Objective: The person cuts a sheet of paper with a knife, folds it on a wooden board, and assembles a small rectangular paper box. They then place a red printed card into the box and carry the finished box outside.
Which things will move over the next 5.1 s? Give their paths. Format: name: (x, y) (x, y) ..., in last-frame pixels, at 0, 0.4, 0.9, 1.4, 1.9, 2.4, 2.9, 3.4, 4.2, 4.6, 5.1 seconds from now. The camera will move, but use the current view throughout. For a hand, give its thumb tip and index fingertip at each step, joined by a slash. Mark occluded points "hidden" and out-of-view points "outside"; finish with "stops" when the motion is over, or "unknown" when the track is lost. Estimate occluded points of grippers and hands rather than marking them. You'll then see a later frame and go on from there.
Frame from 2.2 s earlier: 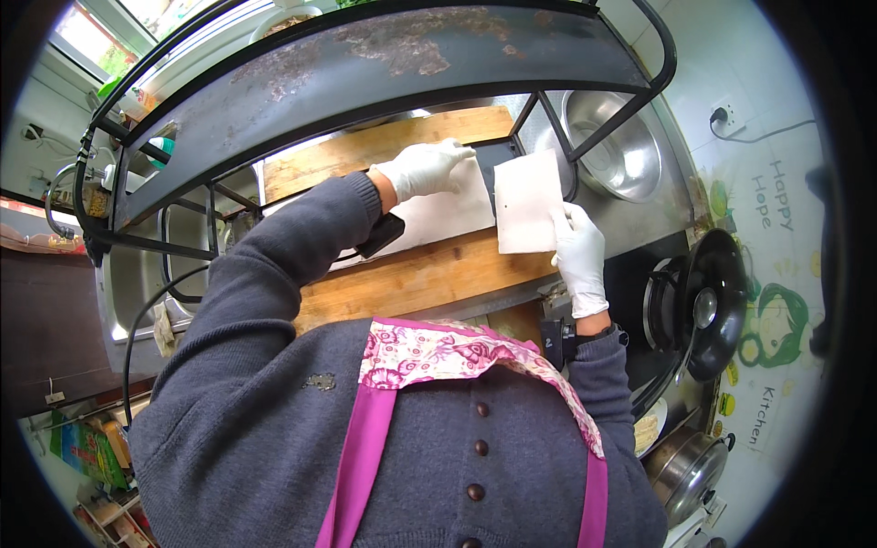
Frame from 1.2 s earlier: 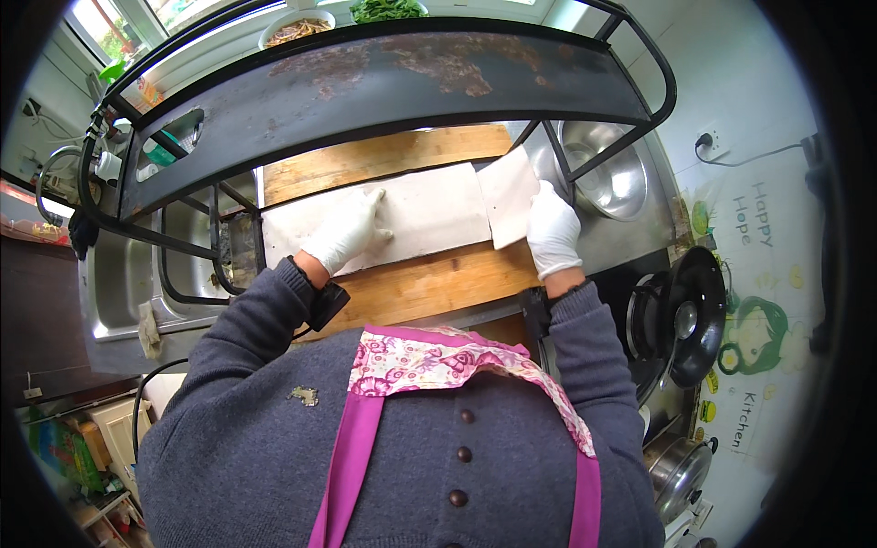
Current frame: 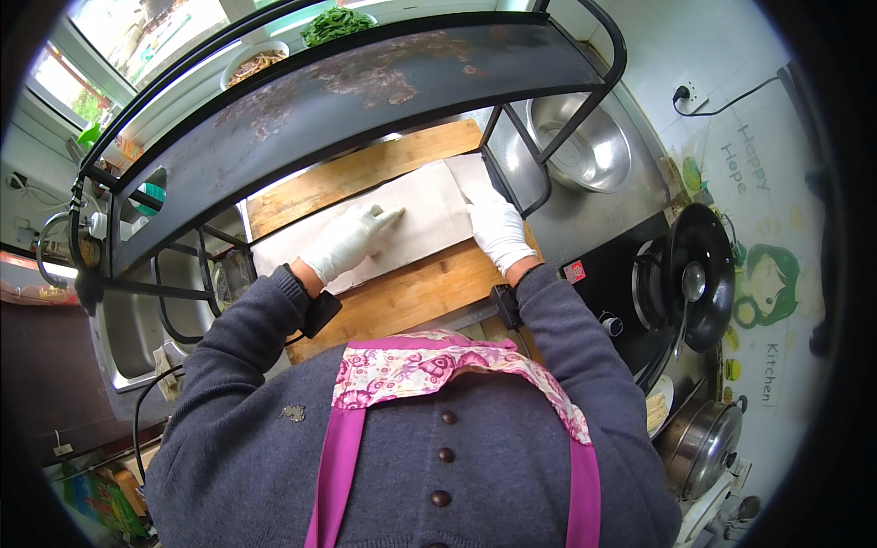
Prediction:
left hand: (373, 238)/(402, 211) (372, 240)/(398, 208) (423, 229)/(430, 183) (437, 241)/(444, 181) (436, 241)/(448, 188) (441, 230)/(448, 196) (373, 267)/(364, 237) (330, 283)/(315, 252) (433, 245)/(438, 208) (430, 249)/(435, 210) (339, 282)/(320, 243)
right hand: (467, 208)/(467, 195) (479, 201)/(478, 195) (483, 224)/(478, 209) (483, 228)/(479, 216) (484, 227)/(480, 215) (462, 226)/(470, 202) (470, 225)/(466, 191) (463, 230)/(463, 195) (456, 231)/(460, 198) (453, 222)/(444, 188) (460, 222)/(447, 183)

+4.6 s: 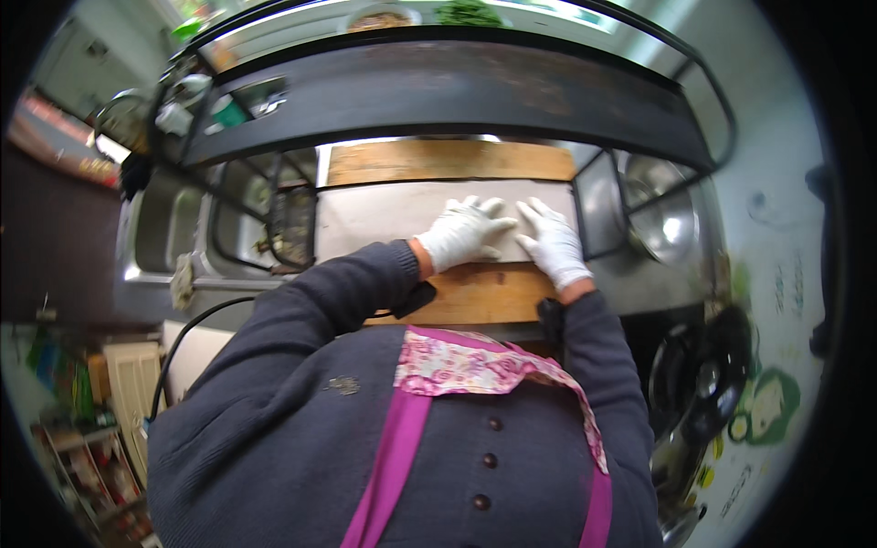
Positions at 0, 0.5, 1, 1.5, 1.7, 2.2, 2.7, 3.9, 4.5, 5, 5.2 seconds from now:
left hand: (493, 257)/(510, 222) (395, 256)/(389, 213) (389, 257)/(385, 214) (452, 233)/(463, 207) (500, 219)/(515, 203) (505, 244)/(517, 206) (502, 242)/(514, 208) (532, 320)/(554, 293) (526, 461)/(538, 445) (532, 473)/(565, 423) (360, 440)/(407, 390)
right hand: (521, 239)/(524, 205) (527, 242)/(528, 202) (515, 245)/(518, 203) (513, 245)/(516, 204) (512, 245)/(517, 206) (514, 208)/(520, 206) (519, 217)/(521, 203) (492, 355)/(490, 341) (462, 418)/(461, 400) (612, 470)/(586, 411) (370, 511)/(310, 435)

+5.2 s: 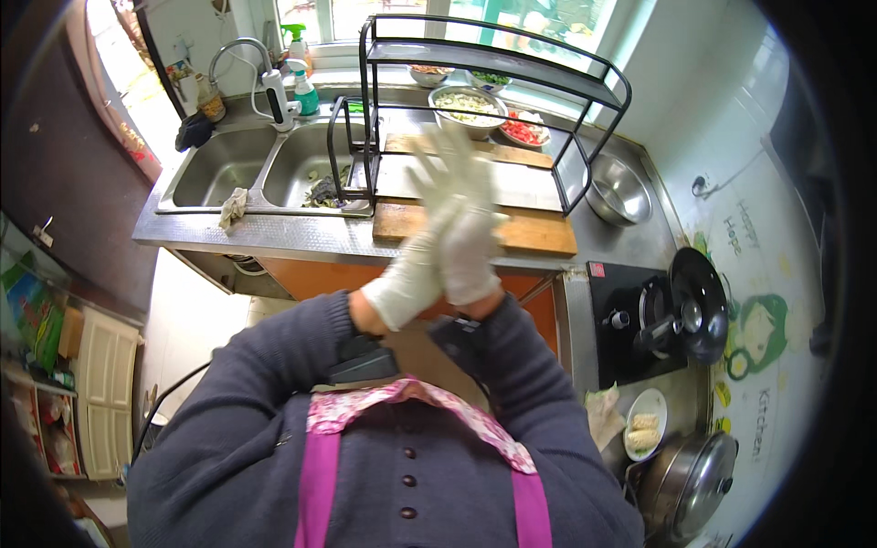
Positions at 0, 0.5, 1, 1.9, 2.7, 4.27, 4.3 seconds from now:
left hand: (452, 208)/(474, 202) (118, 252)/(130, 219) (77, 229)/(84, 208) (60, 235)/(68, 246) (60, 294)/(68, 295) (41, 324)/(49, 328) (42, 324)/(49, 327)
right hand: (488, 176)/(454, 133) (144, 219)/(143, 202) (97, 237)/(95, 247) (84, 269)/(86, 271) (31, 273)/(34, 289) (13, 309)/(17, 327) (14, 308)/(17, 325)

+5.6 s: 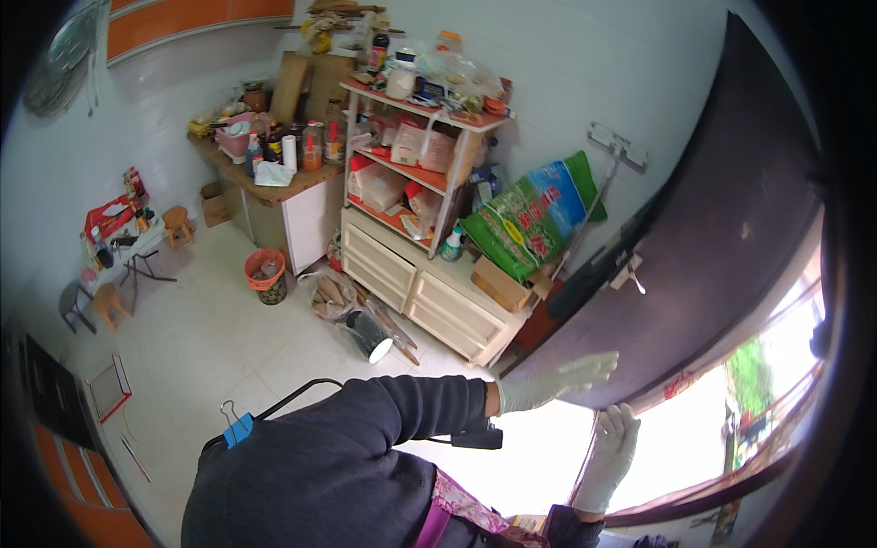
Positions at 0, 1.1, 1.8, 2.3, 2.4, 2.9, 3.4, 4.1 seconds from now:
left hand: (596, 377)/(616, 367) outside outside unknown
right hand: (633, 421)/(621, 405) outside (173, 495)/(178, 486) (159, 470)/(168, 466) (154, 462)/(164, 461) (171, 383)/(177, 380) (92, 376)/(99, 377) unknown

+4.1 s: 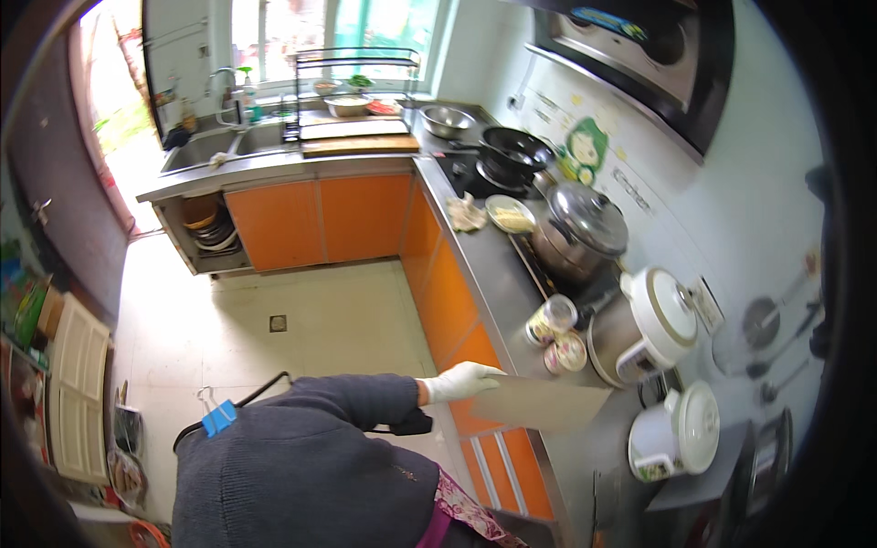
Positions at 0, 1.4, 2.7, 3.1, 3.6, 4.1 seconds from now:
rectangular beige cardboard sheet: (540, 404) (339, 123) (379, 58) (378, 61) (375, 54) (391, 137)
left hand: (498, 385)/(504, 376) (304, 142)/(301, 134) (358, 67)/(359, 65) (356, 67)/(360, 66) (350, 56)/(360, 49) (349, 139)/(363, 132)
right hand: (513, 501)/(521, 496) (373, 136)/(372, 140) (413, 59)/(423, 57) (418, 71)/(410, 61) (418, 58)/(413, 48) (443, 138)/(434, 151)

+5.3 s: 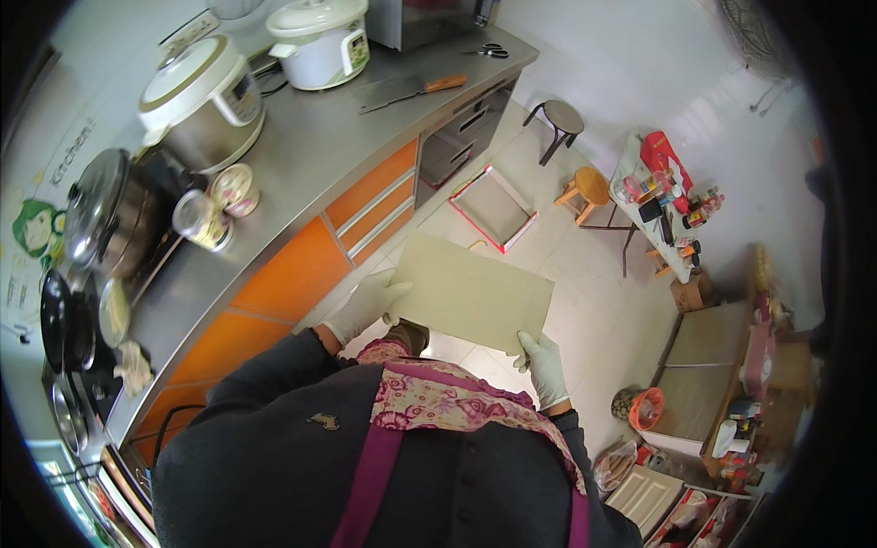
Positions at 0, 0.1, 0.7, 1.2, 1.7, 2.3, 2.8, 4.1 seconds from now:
rectangular beige cardboard sheet: (471, 292) (486, 270) (539, 234) (545, 196) (508, 215) (517, 232) (502, 231) (503, 234)
open red cardboard box: (493, 208) (493, 208) (493, 208) (493, 208) (493, 208) (493, 208) (491, 212) (499, 230)
narrow red and white cardboard strip: hidden hidden (430, 266) (430, 266) (419, 286) (448, 287) (474, 288) (490, 315)
left hand: (407, 286)/(412, 286) (418, 257)/(423, 252) (419, 212)/(421, 213) (441, 268)/(431, 260) (431, 282)/(417, 270) (461, 266)/(459, 265) (465, 255)/(460, 261) (473, 286)/(464, 284)
right hand: (522, 332)/(513, 335) (536, 310)/(528, 316) (567, 254)/(562, 260) (570, 211)/(566, 214) (525, 229)/(524, 236) (526, 249)/(530, 256) (515, 257)/(515, 267) (532, 214)/(522, 226)

